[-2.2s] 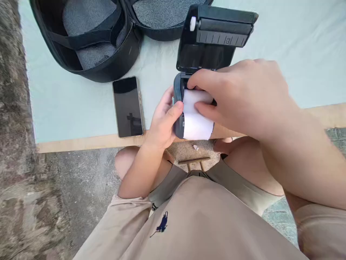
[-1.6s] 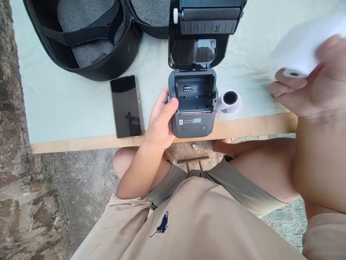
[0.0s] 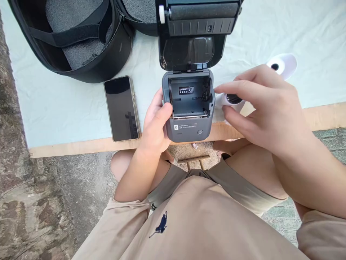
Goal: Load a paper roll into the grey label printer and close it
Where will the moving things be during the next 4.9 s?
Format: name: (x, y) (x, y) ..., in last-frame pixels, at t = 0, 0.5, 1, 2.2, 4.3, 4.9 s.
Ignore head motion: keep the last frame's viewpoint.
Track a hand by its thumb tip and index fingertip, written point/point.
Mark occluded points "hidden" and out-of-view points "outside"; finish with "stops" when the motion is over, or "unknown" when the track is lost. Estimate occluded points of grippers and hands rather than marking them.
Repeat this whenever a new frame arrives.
grey label printer: (188, 100) (190, 101) (187, 107) (187, 102) (190, 107) (189, 111)
white paper roll with wide black core: (231, 100) (251, 78) (206, 96) (187, 103) (192, 131) (189, 139)
left hand: (170, 98)/(178, 84) (169, 98)/(177, 86) (173, 98)/(181, 88) (178, 110)/(177, 89) (191, 133)/(175, 87) (182, 119)/(183, 92)
right hand: (228, 108)/(215, 95) (254, 69)/(231, 42) (206, 108)/(197, 64) (191, 127)/(182, 121) (203, 110)/(201, 74) (194, 127)/(197, 79)

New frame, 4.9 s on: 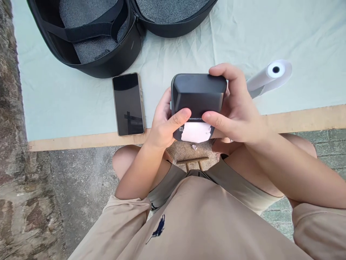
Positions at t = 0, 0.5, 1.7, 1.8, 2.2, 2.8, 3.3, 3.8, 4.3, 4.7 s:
grey label printer: (197, 105) (196, 102) (196, 98) (196, 97) (194, 96) (196, 95) (195, 96) (196, 95) (195, 98) (194, 98)
white paper roll with narrow core: (269, 76) (269, 76) (269, 76) (269, 76) (269, 76) (269, 76) (266, 75) (302, 45) (204, 83) (196, 89)
white paper roll with wide black core: (196, 131) (197, 127) (199, 104) (201, 101) (265, 70) (228, 90) stops
left hand: (192, 109)/(191, 87) (163, 88)/(186, 89) (182, 92)/(193, 82) (181, 91)/(192, 83) (171, 89)/(186, 82) (175, 88)/(189, 82) (175, 90)/(189, 81) (175, 90)/(189, 82) (181, 89)/(191, 80) (184, 90)/(191, 82)
right hand: (202, 120)/(206, 75) (207, 112)/(205, 66) (206, 98)/(202, 92) (209, 100)/(202, 88) (253, 70)/(248, 74) (219, 101)/(224, 73) (248, 81)/(258, 59) (271, 79)/outside (213, 95)/(200, 84) (203, 88)/(197, 97)

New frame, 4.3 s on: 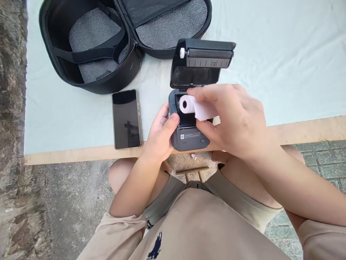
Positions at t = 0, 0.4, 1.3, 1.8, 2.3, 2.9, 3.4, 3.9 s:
grey label printer: (189, 116) (188, 116) (188, 112) (189, 112) (194, 116) (191, 118) (196, 126) (193, 126)
white paper roll with narrow core: (195, 105) (190, 109) (189, 118) (190, 121) (195, 125) (194, 141) (193, 155) hidden
left hand: (175, 109)/(185, 99) (178, 109)/(186, 100) (187, 123)/(182, 101) (189, 123)/(180, 99) (194, 137)/(183, 97) (186, 130)/(180, 101) (188, 131)/(189, 105) unknown
right hand: (206, 112)/(192, 104) (196, 107)/(192, 114) (205, 125)/(199, 116) (201, 130)/(197, 121) (223, 83)/(220, 47) (214, 130)/(205, 128) (201, 140)/(203, 124) (194, 140)/(192, 119)

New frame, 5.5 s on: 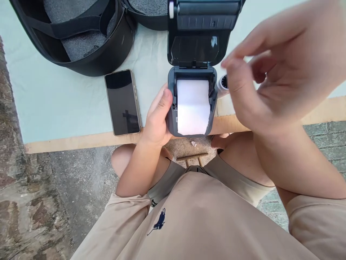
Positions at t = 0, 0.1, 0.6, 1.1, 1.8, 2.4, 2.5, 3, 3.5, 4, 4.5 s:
grey label printer: (192, 95) (192, 96) (194, 97) (193, 96) (192, 95) (183, 92) (182, 92) (180, 89) (190, 96) (191, 96) (186, 94)
white paper roll with narrow core: (193, 100) (193, 101) (198, 103) (220, 89) (260, 66) stops
white paper roll with wide black core: (223, 84) (223, 84) (223, 84) (223, 84) (223, 84) (227, 81) (228, 81) (231, 89) (211, 85) (192, 87) (183, 95)
left hand: (165, 82)/(190, 77) (168, 82)/(190, 76) (173, 86)/(190, 82) (169, 83)/(187, 75) (165, 81)/(186, 75) (154, 84)/(174, 71) (153, 85)/(173, 72) (151, 83)/(175, 74) (180, 89)/(186, 81) (181, 98)/(183, 76) (176, 93)/(178, 81)

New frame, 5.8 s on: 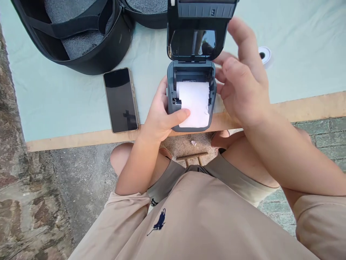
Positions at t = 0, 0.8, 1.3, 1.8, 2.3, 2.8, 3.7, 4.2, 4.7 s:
grey label printer: (191, 91) (191, 94) (191, 94) (195, 97) (195, 97) (194, 97) (194, 97) (201, 88) (193, 86)
white paper roll with wide black core: (193, 100) (195, 118) (196, 117) (201, 121) (200, 121) (199, 120) (198, 120) (206, 116) (198, 115)
left hand: (190, 113)/(183, 80) (187, 116)/(181, 81) (181, 97)/(184, 72) (140, 99)/(103, 67) (128, 107)/(84, 65) (112, 112)/(84, 79) (98, 99)/(69, 71) (162, 83)/(172, 72) (149, 82)/(185, 82)

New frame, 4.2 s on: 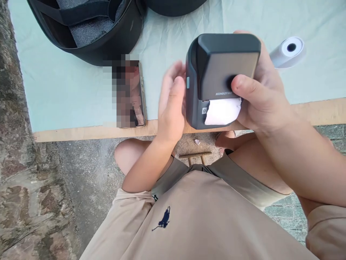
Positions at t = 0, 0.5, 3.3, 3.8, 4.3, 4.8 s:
grey label printer: (222, 79) (212, 78) (186, 68) (187, 68) (190, 68) (190, 69)
white paper roll with narrow core: (287, 53) (287, 53) (287, 53) (287, 53) (292, 42) (306, 21)
white paper roll with wide black core: (223, 112) (211, 111) (223, 67) (227, 61) stops
left hand: (177, 74)/(188, 61) (162, 72)/(199, 75) (157, 68)/(179, 68) (158, 69)/(182, 63) (160, 69)/(184, 60) (161, 68)/(186, 63)
right hand: (231, 82)/(236, 40) (213, 83)/(222, 9) (217, 77)/(212, 57) (286, 40)/outside (266, 57)/outside (290, 25)/outside

